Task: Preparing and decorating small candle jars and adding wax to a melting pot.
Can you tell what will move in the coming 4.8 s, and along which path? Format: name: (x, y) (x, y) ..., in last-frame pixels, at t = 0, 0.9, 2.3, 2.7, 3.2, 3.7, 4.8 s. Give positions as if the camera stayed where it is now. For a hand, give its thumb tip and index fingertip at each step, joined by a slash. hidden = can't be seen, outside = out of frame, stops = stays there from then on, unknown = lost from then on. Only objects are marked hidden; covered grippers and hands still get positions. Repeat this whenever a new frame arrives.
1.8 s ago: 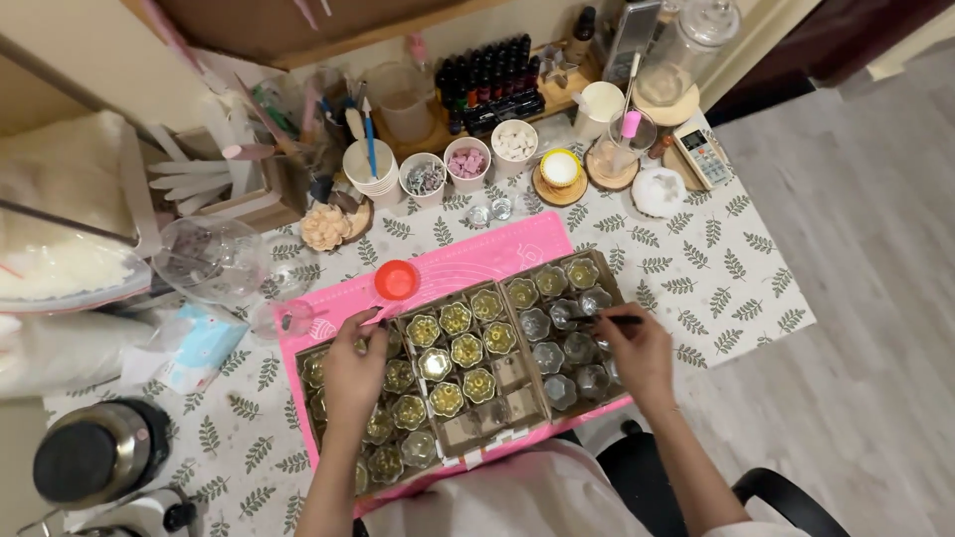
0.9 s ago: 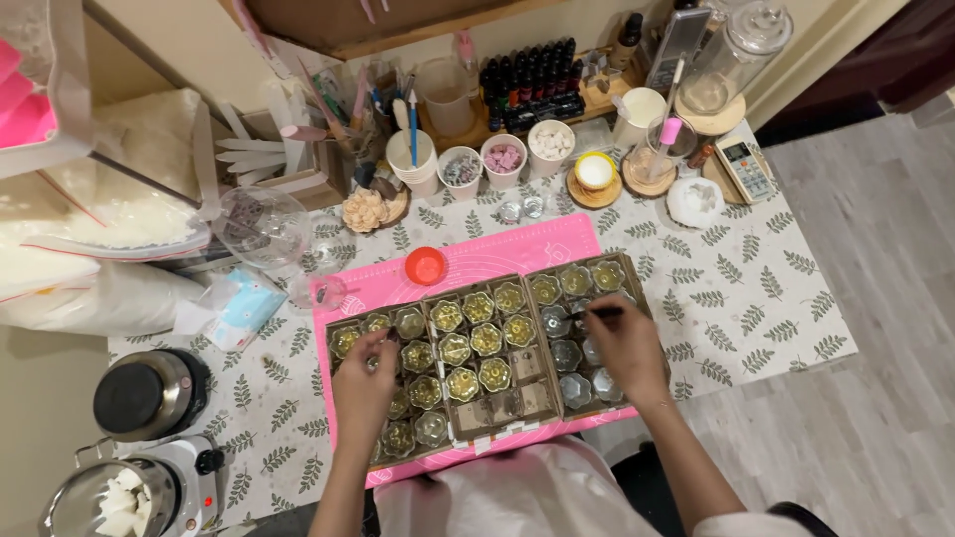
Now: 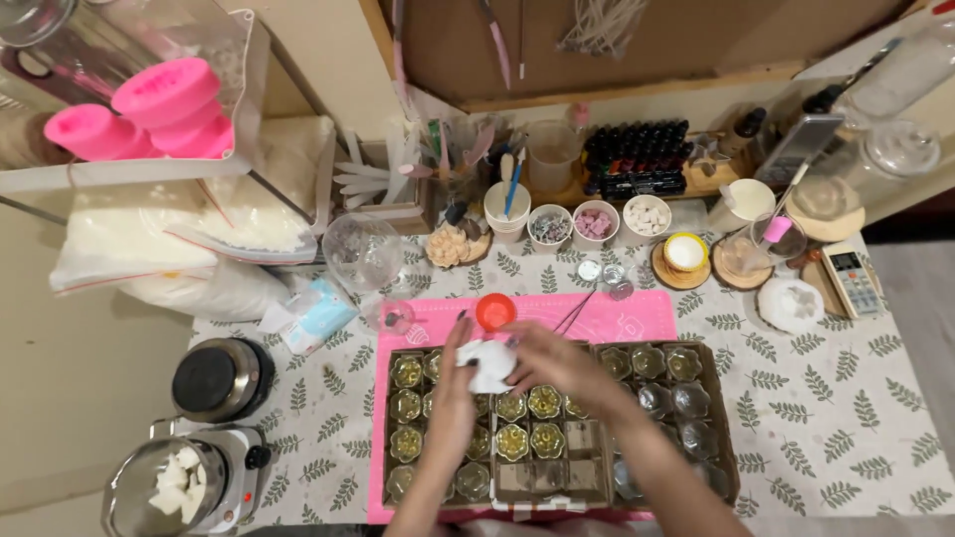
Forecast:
red silicone cupcake mold: (495, 312) (489, 292) (461, 365) (413, 387) (336, 407) (290, 424) (281, 465)
crumpled white tissue: (488, 364) hidden (551, 355) (379, 422) (309, 447) (253, 466) (204, 507)
left hand: (465, 356)/(462, 318) (465, 294)/(465, 292) (411, 365)/(440, 340) (365, 396)/(397, 369) (295, 431)/(334, 412) (264, 457)/(282, 468) (236, 476)/(260, 432)
right hand: (514, 347)/(502, 332) (506, 288)/(514, 277) (548, 320)/(552, 308) (405, 432)/(369, 382) (291, 450)/(288, 428) (246, 475)/(247, 451) (213, 520)/(198, 493)

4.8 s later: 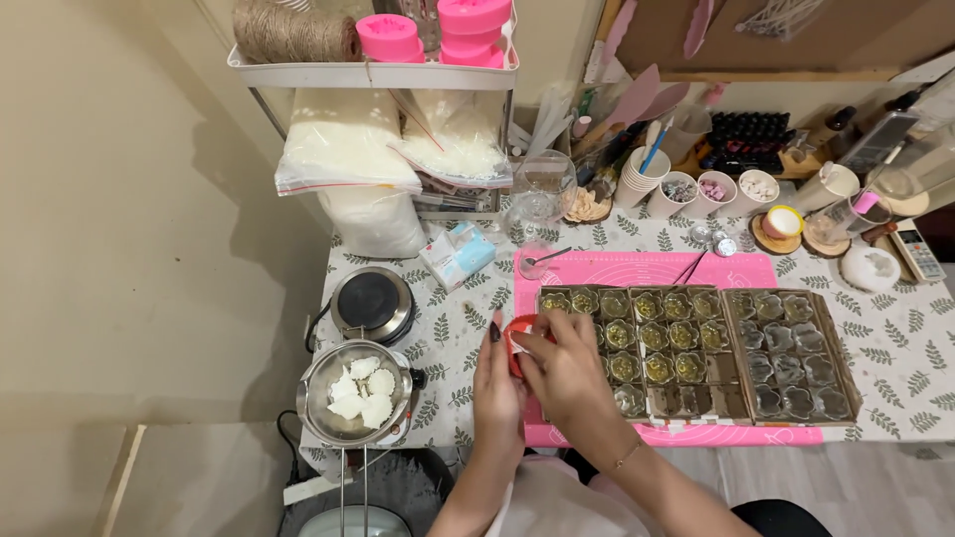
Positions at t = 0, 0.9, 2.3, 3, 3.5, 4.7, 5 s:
red silicone cupcake mold: (519, 343) (516, 322) (514, 318) (512, 312) (513, 323) (533, 333) (548, 346)
crumpled white tissue: (518, 345) (519, 327) (527, 310) (524, 329) (522, 341) (544, 336) (571, 331)
left hand: (496, 343)/(500, 315) (491, 327)/(506, 304) (487, 304)/(514, 294) (492, 313)/(508, 300) (499, 320)/(517, 309) (519, 320)/(540, 309) (530, 335)/(547, 340)
right hand: (524, 356)/(515, 332) (524, 342)/(513, 314) (541, 314)/(525, 295) (518, 356)/(515, 317) (518, 353)/(521, 335) (549, 347)/(545, 324) (566, 342)/(565, 303)

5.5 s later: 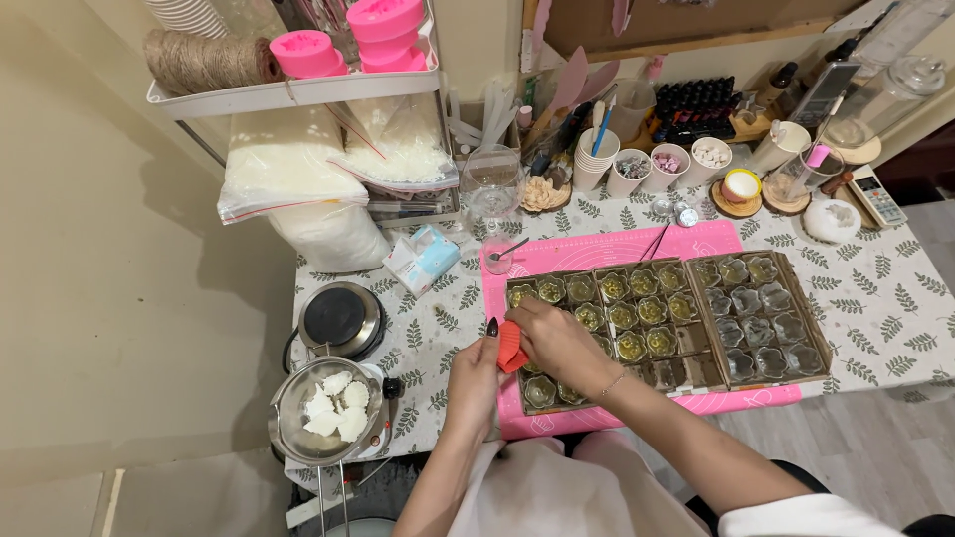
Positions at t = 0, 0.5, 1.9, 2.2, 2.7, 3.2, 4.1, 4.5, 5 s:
red silicone cupcake mold: (510, 348) (488, 323) (581, 302) (650, 268) (740, 191) hidden hidden hidden hidden
crumpled white tissue: (561, 296) (595, 278) (701, 283) (806, 305) hidden hidden hidden hidden (933, 274)
yellow cupcake mold with white center: (740, 185) (740, 185) (740, 185) (740, 185) (769, 174) (759, 175) (744, 176) (797, 157) (797, 157)
left hand: (492, 336)/(516, 345) (459, 324)/(487, 321) (562, 287)/(570, 287) (639, 247)/(637, 253) (732, 177)/(703, 190) (717, 182)/(691, 191) (729, 189)/(710, 177) (877, 213)/(908, 188) (859, 260)/(867, 218)
right hand: (523, 334)/(509, 317) (585, 279)/(562, 264) (691, 285)/(682, 281) (819, 277)/(798, 278) (765, 183)/(774, 180) (771, 171)/(767, 159) (746, 190)/(748, 195) (846, 223)/(819, 211) (952, 273)/(939, 273)

